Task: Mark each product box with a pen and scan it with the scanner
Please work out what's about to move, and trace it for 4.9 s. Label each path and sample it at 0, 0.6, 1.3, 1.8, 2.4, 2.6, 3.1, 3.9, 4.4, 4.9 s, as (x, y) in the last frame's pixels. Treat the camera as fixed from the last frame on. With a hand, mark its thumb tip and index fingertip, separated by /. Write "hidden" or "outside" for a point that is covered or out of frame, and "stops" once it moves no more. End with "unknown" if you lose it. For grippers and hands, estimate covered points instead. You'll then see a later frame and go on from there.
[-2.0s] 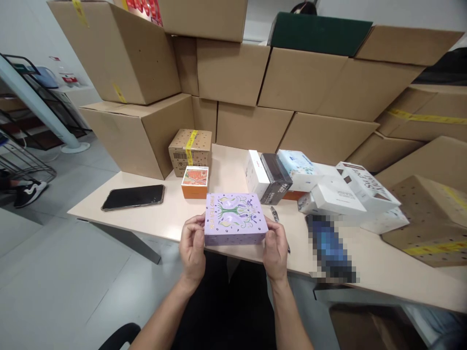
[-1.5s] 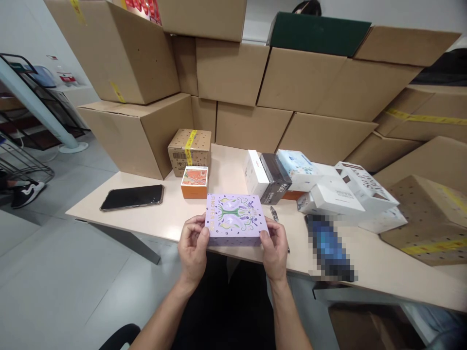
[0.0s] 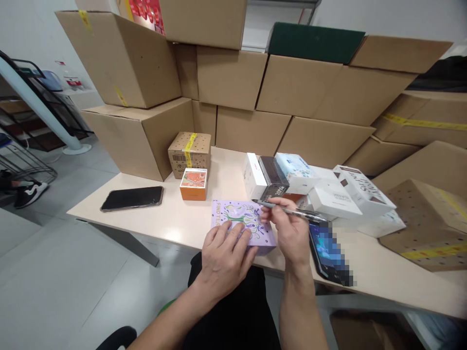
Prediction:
purple patterned box: (242, 222) (237, 221) (238, 221) (240, 220) (241, 221) (241, 220) (240, 222) (222, 219) stops
pen: (290, 210) (273, 208) (272, 207) (291, 232) (276, 233) stops
black handheld scanner: (330, 252) (330, 252) (330, 252) (330, 252) (330, 252) (324, 248) (318, 251) (255, 241) (256, 239) (254, 236)
left hand: (253, 246)/(252, 231) (253, 245)/(251, 232) (252, 245)/(251, 231) (250, 239)/(250, 225) (250, 240)/(250, 225) (250, 239)/(249, 225) (250, 240)/(249, 225) (237, 245)/(236, 223) (237, 244)/(237, 224) (236, 243)/(234, 221)
right hand: (273, 206)/(270, 203) (256, 206)/(255, 211) (257, 206)/(256, 212) (282, 227)/(284, 224) (284, 229)/(294, 230) (302, 245)/(329, 240) (307, 256)/(331, 246) (242, 253)/(268, 237) (241, 253)/(263, 245) (239, 254)/(258, 250)

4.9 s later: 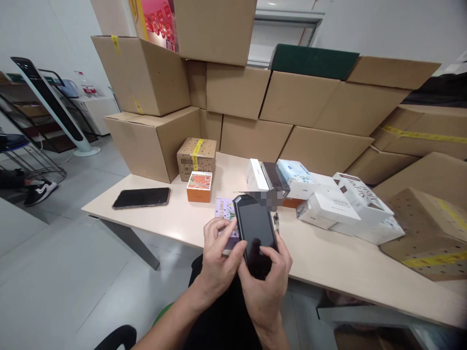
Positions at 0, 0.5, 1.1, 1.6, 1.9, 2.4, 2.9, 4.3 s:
purple patterned box: (227, 214) (227, 214) (244, 223) (244, 223) (242, 221) (230, 205) (244, 183) (245, 178)
small orange box: (199, 187) (199, 187) (199, 187) (199, 187) (199, 187) (199, 187) (199, 187) (236, 217)
black handheld scanner: (257, 231) (255, 231) (292, 243) (319, 258) (319, 258) (323, 260) stops
left hand: (240, 240)/(238, 218) (239, 239)/(236, 217) (241, 240)/(237, 213) (230, 244)/(236, 205) (231, 236)/(229, 206) (214, 200)/(210, 199) (238, 195)/(239, 177) (221, 214)/(211, 200)
right hand: (242, 251)/(260, 247) (242, 250)/(262, 244) (275, 253)/(304, 247) (309, 264)/(329, 261) (309, 264)/(329, 257) (230, 235)/(237, 214) (245, 228)/(243, 218) (262, 233)/(259, 223)

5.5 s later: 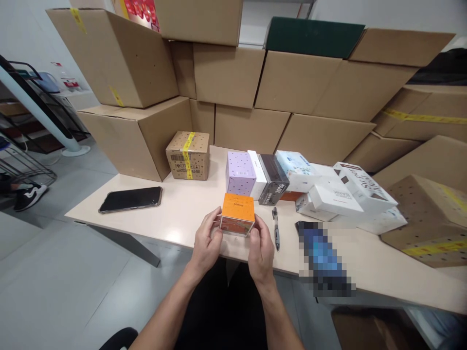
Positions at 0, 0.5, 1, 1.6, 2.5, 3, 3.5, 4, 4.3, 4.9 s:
small orange box: (238, 214) (240, 220) (238, 223) (239, 222) (242, 224) (250, 223) stops
pen: (277, 228) (277, 228) (277, 228) (276, 223) (326, 252) (285, 235) (277, 227) (274, 226) (276, 226) (287, 221)
left hand: (220, 228)/(223, 209) (217, 229)/(222, 230) (224, 233)/(220, 213) (232, 234)/(231, 223) (238, 245)/(235, 227) (248, 248)/(252, 233) (244, 245)/(251, 233) (244, 245)/(251, 234) (244, 245)/(251, 234) (241, 238)/(247, 226)
right hand: (254, 230)/(254, 215) (259, 235)/(254, 225) (258, 233)/(255, 222) (270, 225)/(273, 221) (297, 233)/(293, 227) (264, 222)/(261, 222) (259, 219)/(254, 224) (256, 219)/(252, 224) (256, 219)/(253, 224) (276, 228)/(284, 224)

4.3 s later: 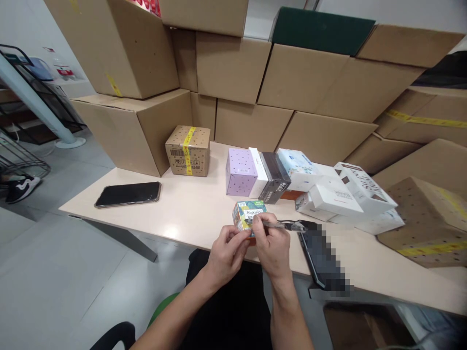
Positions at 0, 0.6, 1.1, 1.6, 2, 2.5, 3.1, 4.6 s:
small orange box: (250, 218) (252, 217) (253, 216) (252, 216) (250, 217) (239, 214) (238, 214) (252, 217)
pen: (278, 225) (290, 222) (274, 230) stops
black handheld scanner: (323, 257) (323, 257) (322, 254) (314, 251) (283, 240) (262, 240) (261, 236) (310, 250)
left hand: (244, 243)/(251, 232) (241, 236)/(247, 224) (242, 235)/(248, 222) (241, 236)/(247, 221) (240, 243)/(246, 225) (237, 247)/(243, 225) (240, 250)/(244, 223) (235, 233)/(241, 216)
right hand: (257, 217)/(253, 222) (276, 227)/(283, 223) (287, 236)/(302, 232) (303, 253)/(324, 245) (271, 252)/(297, 234) (251, 253)/(277, 235) (247, 250)/(274, 233) (256, 241)/(274, 219)

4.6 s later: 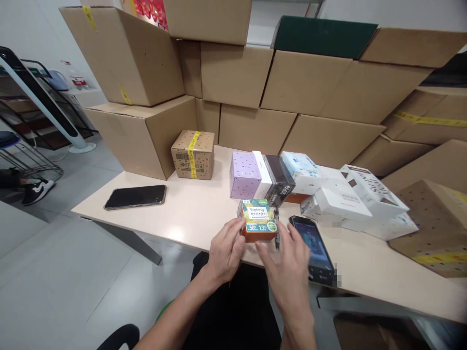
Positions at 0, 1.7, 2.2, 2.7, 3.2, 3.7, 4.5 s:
small orange box: (257, 220) (259, 161) stops
small dotted cardboard box with yellow tape: (193, 155) (203, 178) (200, 184) (230, 226) (232, 226) (236, 220) (240, 216)
left hand: (240, 236)/(245, 219) (175, 187)/(178, 175) unknown
right hand: (260, 244)/(279, 223) (214, 194)/(230, 179) (201, 218)/(224, 190) (280, 202)/(275, 190) (276, 238)/(270, 215) (269, 249)/(271, 235) (286, 258)/(274, 233)

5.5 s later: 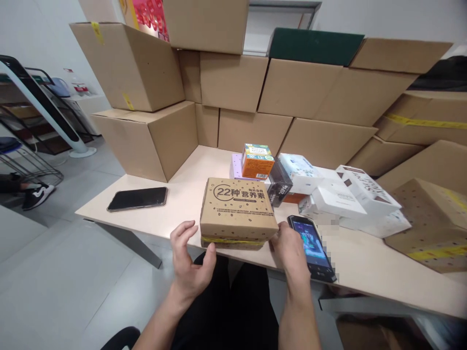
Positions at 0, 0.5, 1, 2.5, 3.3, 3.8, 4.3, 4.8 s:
pen: hidden (318, 223) (314, 198) (308, 198) (291, 222) (280, 237) hidden hidden
black handheld scanner: (313, 248) (313, 248) (313, 248) (313, 248) (313, 248) (307, 243) (301, 256) (273, 259)
left hand: (210, 244)/(198, 228) (246, 239)/(252, 226) (248, 231)/(256, 222) (249, 230)/(254, 222) (246, 230)/(254, 221) (246, 232)/(255, 221) (253, 250)/(260, 233) (250, 257)/(248, 230)
right hand: (271, 228)/(274, 232) (308, 227)/(303, 224) (291, 195)/(286, 197) (287, 196)/(281, 198) (273, 229)/(277, 227) (297, 249)/(317, 241) (285, 267)/(321, 239) (262, 264)/(296, 235)

